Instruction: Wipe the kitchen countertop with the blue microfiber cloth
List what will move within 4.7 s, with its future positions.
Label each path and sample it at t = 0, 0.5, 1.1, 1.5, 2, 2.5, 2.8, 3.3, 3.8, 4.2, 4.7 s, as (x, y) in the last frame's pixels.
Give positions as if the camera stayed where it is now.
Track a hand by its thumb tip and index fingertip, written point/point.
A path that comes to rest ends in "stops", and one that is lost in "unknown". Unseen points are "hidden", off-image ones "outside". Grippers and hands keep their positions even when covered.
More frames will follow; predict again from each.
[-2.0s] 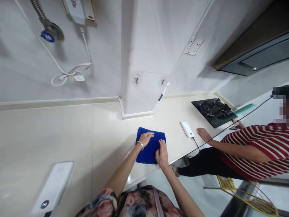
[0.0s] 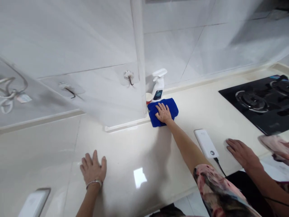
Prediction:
blue microfiber cloth: (163, 113) (166, 133) (165, 174) (175, 136) (175, 108) (172, 104) (173, 108) (163, 134) (146, 178) (185, 175) (152, 188)
left hand: (102, 158)/(94, 152) (103, 157)/(95, 152) (103, 158)/(96, 151) (104, 157)/(96, 151) (103, 158)/(95, 152) (103, 156)/(95, 152) (104, 157)/(95, 152) (105, 157)/(96, 151) (106, 157)/(98, 150) (93, 168)/(91, 158) (91, 174)/(87, 163)
right hand: (157, 112)/(156, 105) (160, 136)/(156, 126) (161, 176)/(157, 162) (169, 136)/(169, 126) (169, 108)/(173, 101) (164, 105)/(163, 98) (165, 108)/(166, 102) (155, 136)/(154, 126) (136, 184)/(133, 168) (176, 173)/(174, 159) (142, 190)/(142, 172)

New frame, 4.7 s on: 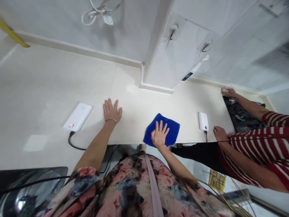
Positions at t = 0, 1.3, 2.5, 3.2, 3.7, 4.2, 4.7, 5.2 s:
blue microfiber cloth: (162, 131) (174, 131) (171, 128) (140, 123) (171, 118) (154, 100) (136, 115) (157, 126)
right hand: (154, 131)/(157, 121) (169, 133)/(167, 125) (170, 132)/(166, 125) (132, 132)/(128, 122) (166, 121)/(165, 112) (146, 102)/(147, 93) (130, 124)/(124, 115) (153, 138)/(146, 130)

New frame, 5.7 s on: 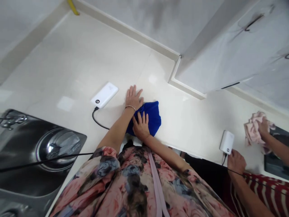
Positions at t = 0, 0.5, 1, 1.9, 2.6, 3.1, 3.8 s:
blue microfiber cloth: (145, 119) (162, 130) (135, 124) (155, 131) (134, 122) (165, 127) (148, 89)
left hand: (142, 99)/(141, 90) (141, 99)/(141, 90) (142, 106)/(140, 93) (144, 156)/(151, 149) (78, 164)/(84, 157) (79, 123)/(73, 114) (75, 111)/(61, 107)
right hand: (132, 126)/(131, 116) (156, 143)/(151, 137) (122, 131)/(118, 126) (147, 139)/(141, 133) (128, 128)/(120, 127) (161, 130)/(155, 125) (141, 91)/(141, 82)

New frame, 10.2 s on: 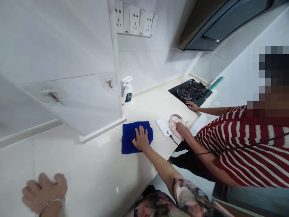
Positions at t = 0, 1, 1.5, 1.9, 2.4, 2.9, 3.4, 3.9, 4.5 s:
blue microfiber cloth: (137, 137) (136, 114) (135, 124) (127, 156) (125, 156) (124, 157) (112, 151) (120, 168) (108, 170)
right hand: (133, 139)/(136, 128) (133, 115)/(132, 108) (132, 127)/(134, 119) (126, 163)/(123, 151) (149, 157)/(147, 149) (140, 149)/(139, 147) (135, 143)/(136, 138) (152, 158)/(149, 153) (153, 161)/(150, 154)

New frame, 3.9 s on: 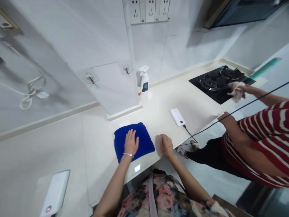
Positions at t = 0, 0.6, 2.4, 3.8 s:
blue microfiber cloth: (134, 142) (126, 142) (102, 115) (135, 147)
left hand: (135, 138)/(134, 132) (132, 138)/(128, 131) (104, 111)/(103, 108) (145, 144)/(142, 135)

